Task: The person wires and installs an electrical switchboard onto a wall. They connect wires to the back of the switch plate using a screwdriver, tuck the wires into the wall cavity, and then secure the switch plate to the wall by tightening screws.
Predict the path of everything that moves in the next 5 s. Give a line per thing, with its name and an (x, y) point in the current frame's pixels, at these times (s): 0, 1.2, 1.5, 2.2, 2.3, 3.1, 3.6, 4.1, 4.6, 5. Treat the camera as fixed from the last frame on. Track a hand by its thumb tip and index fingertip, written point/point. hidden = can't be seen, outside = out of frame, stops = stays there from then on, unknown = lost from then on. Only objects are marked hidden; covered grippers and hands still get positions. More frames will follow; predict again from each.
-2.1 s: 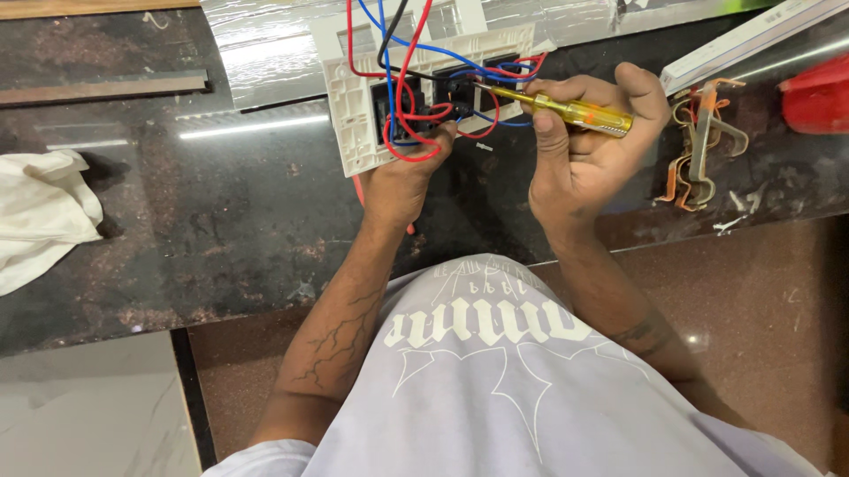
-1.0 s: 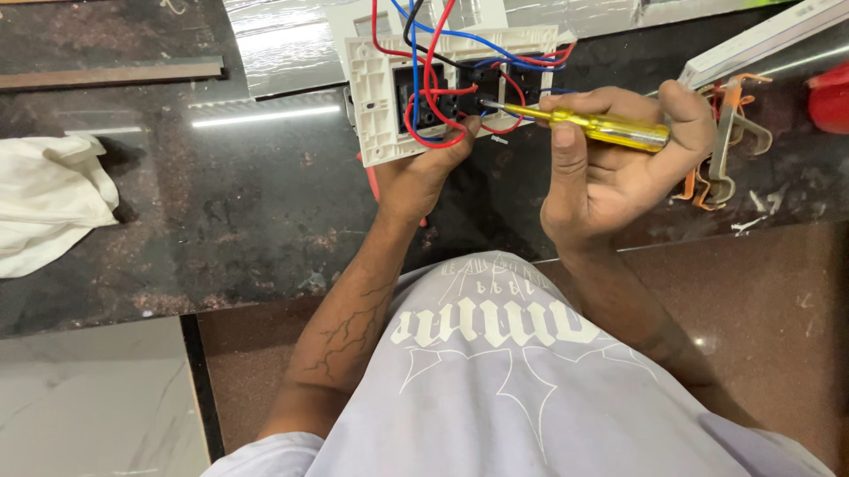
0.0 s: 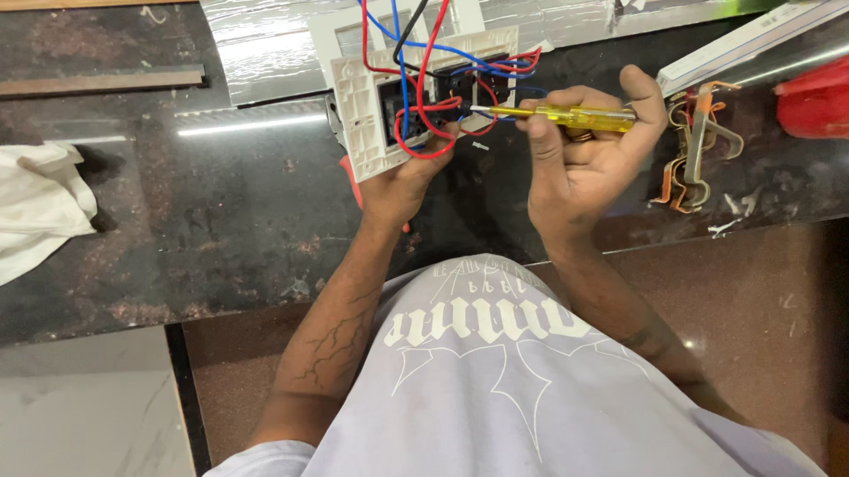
white switch plate with wired black modules: (428, 98) (433, 103) (439, 106) (439, 105) (438, 107) (441, 110) (440, 114) (435, 109) stops
yellow tester screwdriver: (560, 117) (548, 135) (544, 134) (545, 135) (545, 134) (542, 141) (545, 134) (547, 140) (539, 137) (535, 135)
left hand: (453, 143)/(439, 114) (455, 153)/(436, 119) (461, 152)/(436, 118) (464, 145)/(441, 120) (463, 146)/(439, 116) (469, 149)/(447, 129) stops
right hand: (543, 118)/(630, 73) (521, 142)/(624, 104) (515, 140)/(610, 104) (513, 146)/(608, 105) (514, 145)/(605, 107) (511, 150)/(609, 115) (518, 145)/(610, 99) (523, 148)/(619, 106) (514, 147)/(607, 99) (509, 146)/(600, 96)

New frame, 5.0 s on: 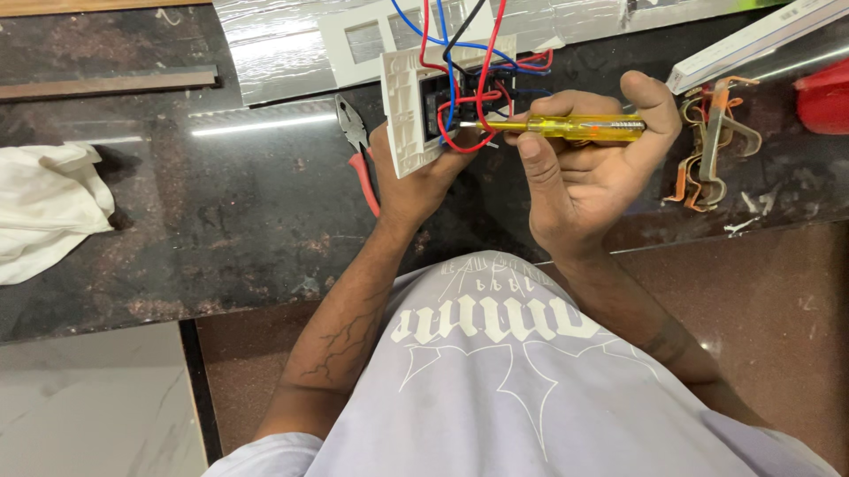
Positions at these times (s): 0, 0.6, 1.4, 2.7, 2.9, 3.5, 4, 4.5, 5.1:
white switch plate with wired black modules: (450, 99) (451, 98) (447, 82) (425, 72) (426, 67) (428, 72) (426, 61) (428, 69) (424, 80)
yellow tester screwdriver: (557, 127) (558, 132) (599, 131) (606, 161) (568, 199) (550, 207) (551, 202) (546, 211) (543, 214)
left hand: (484, 138)/(463, 118) (484, 137)/(460, 123) (451, 131)/(438, 93) (443, 117)/(434, 92) (443, 116)/(436, 95) (434, 115)/(424, 92) (433, 111)/(420, 80) (435, 116)/(426, 89) (427, 123)/(424, 102)
right hand: (530, 138)/(626, 86) (524, 136)/(625, 89) (581, 128)/(669, 83) (574, 144)/(573, 143) (544, 181)/(551, 180) (538, 191)/(549, 192) (538, 189)/(548, 190) (532, 195)/(541, 196) (531, 202)/(539, 202)

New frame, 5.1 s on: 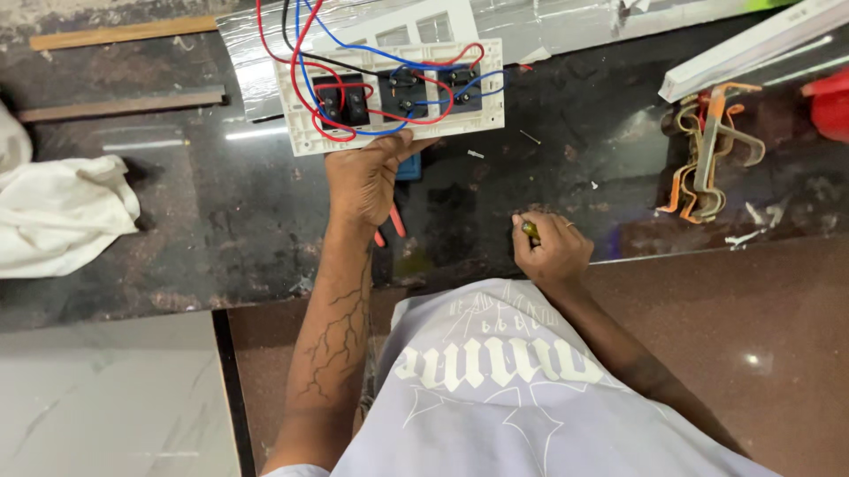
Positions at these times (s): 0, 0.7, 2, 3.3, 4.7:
white switch plate with wired black modules: (395, 95) (407, 92) (408, 82) (413, 88) (408, 95)
yellow tester screwdriver: (529, 231) (528, 237) (467, 154) (462, 140) (463, 142)
left hand: (399, 135)/(395, 115) (407, 134)/(402, 115) (410, 131)/(402, 114) (412, 140)/(412, 139) (413, 134)/(410, 113)
right hand: (518, 217)/(525, 218) (515, 225)/(524, 224) (456, 173)/(509, 135) (452, 144)/(483, 120) (458, 148)/(483, 125)

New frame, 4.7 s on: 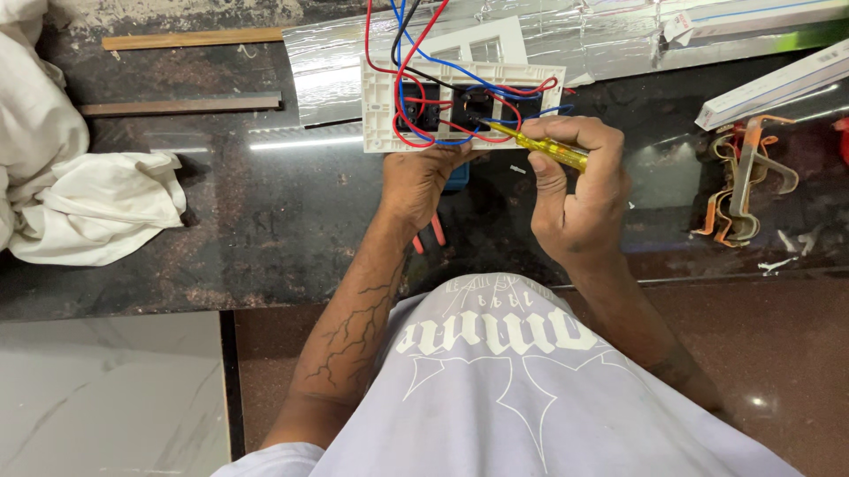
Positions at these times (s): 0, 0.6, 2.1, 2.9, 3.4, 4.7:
white switch plate with wired black modules: (462, 107) (459, 103) (465, 127) (453, 143) (448, 133) (426, 123)
yellow tester screwdriver: (537, 143) (545, 140) (598, 170) (560, 162) (540, 162) (471, 162)
left hand: (464, 143)/(462, 124) (456, 150)/(463, 148) (476, 160)/(463, 129) (477, 174)/(459, 133) (460, 169)/(448, 133) (429, 159)/(432, 135)
right hand: (532, 148)/(557, 127) (540, 144)/(568, 124) (586, 171)/(608, 164) (559, 165)/(571, 153) (535, 167)/(542, 158) (467, 162)/(480, 155)

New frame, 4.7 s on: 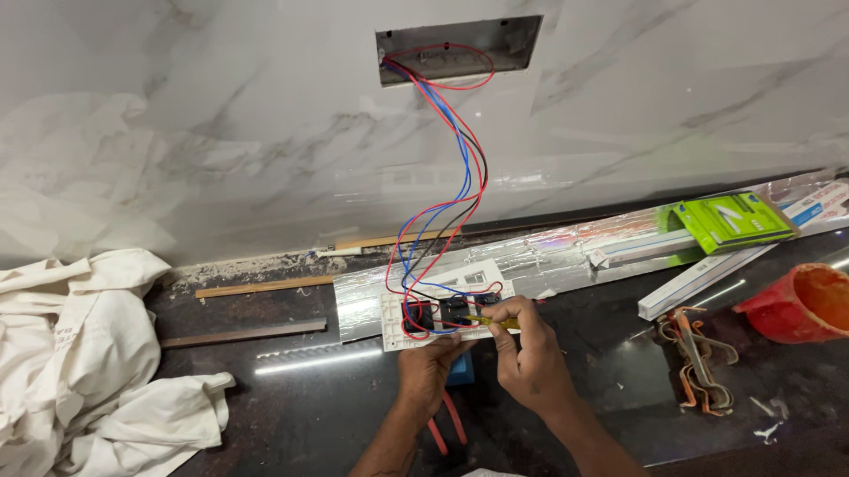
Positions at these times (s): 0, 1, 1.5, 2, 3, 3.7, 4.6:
white switch plate with wired black modules: (447, 313) (459, 312) (457, 315) (453, 313) (464, 314) (463, 317) (460, 310)
yellow tester screwdriver: (495, 322) (509, 333) (507, 331) (503, 324) (531, 257) (511, 106) (592, 289)
loose red wire: (483, 77) (483, 77) (483, 77) (483, 77) (483, 77) (484, 92) (531, 205)
left hand: (453, 338)/(452, 321) (470, 337)/(471, 338) (460, 342)/(461, 332) (462, 339)/(459, 324) (468, 337)/(468, 327) (465, 341)/(462, 320) (458, 336)/(460, 324)
right hand: (492, 323)/(500, 317) (508, 332)/(514, 321) (504, 330)/(512, 322) (502, 324)/(512, 314) (525, 236)/(531, 214) (494, 109)/(511, 106) (569, 292)/(571, 305)

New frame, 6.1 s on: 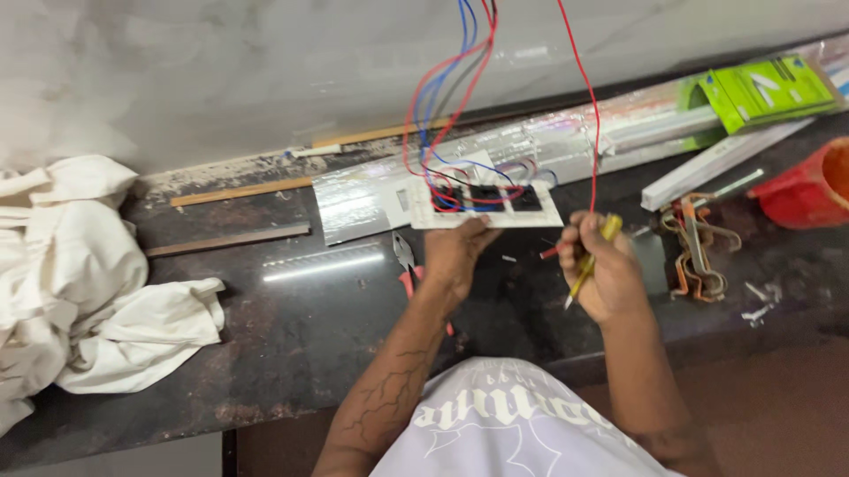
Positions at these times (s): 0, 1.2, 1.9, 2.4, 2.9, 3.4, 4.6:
white switch plate with wired black modules: (484, 201) (508, 203) (499, 216) (490, 210) (494, 209) (493, 209) (491, 217)
yellow tester screwdriver: (593, 260) outside outside outside outside outside outside
loose red wire: (593, 113) outside (386, 55) (401, 38) (409, 25) (426, 4) outside
left hand: (485, 219)/(479, 205) (503, 233)/(492, 209) (489, 241)/(484, 220) (483, 239)/(474, 214) (486, 239)/(474, 209) (487, 234)/(475, 206) (484, 242)/(472, 211)
right hand: (592, 219)/(580, 220) outside outside outside outside outside outside

